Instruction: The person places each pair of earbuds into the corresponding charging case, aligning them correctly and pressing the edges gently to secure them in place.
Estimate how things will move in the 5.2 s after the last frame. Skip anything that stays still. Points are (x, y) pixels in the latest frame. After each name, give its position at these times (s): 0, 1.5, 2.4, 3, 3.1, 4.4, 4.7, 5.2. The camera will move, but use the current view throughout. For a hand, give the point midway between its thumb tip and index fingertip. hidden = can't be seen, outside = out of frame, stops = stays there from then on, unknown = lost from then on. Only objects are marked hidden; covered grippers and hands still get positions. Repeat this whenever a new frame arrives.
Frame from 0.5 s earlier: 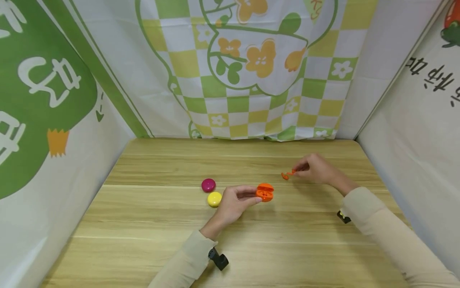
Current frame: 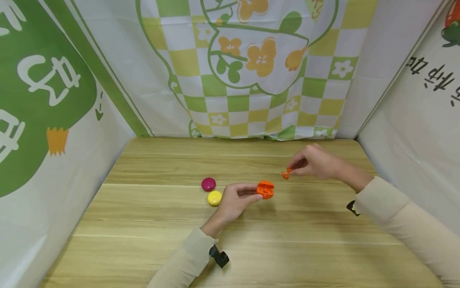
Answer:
right hand: (281, 172) (269, 187) (265, 185) (259, 185) (257, 185) (280, 176) stops

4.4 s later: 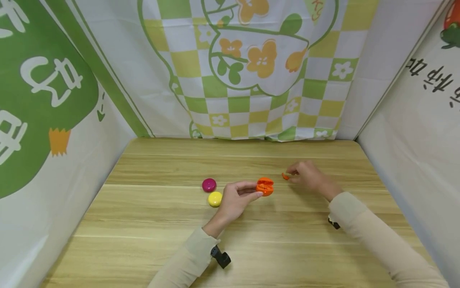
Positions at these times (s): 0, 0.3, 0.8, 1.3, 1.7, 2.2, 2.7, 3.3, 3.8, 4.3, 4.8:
orange earbud: (285, 177) (285, 177) (285, 177) (285, 175) (289, 169) (284, 170) (278, 182) (273, 186) (271, 186) (271, 186) hidden
right hand: (280, 177) (279, 179) (278, 179) (277, 177) (282, 171) (280, 171) (273, 182) (268, 187) (266, 186) stops

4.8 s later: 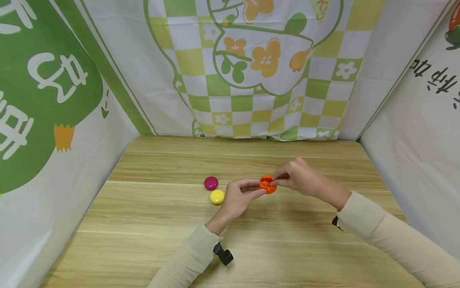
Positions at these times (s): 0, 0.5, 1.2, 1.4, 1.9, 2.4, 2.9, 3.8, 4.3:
left hand: (257, 185) (258, 185) (261, 187) (260, 186) (262, 186) (262, 186) (261, 185) (251, 178) (250, 181)
right hand: (266, 182) (270, 169) (266, 175) (266, 174) (267, 177) (268, 179) (269, 183) (259, 178) (257, 181)

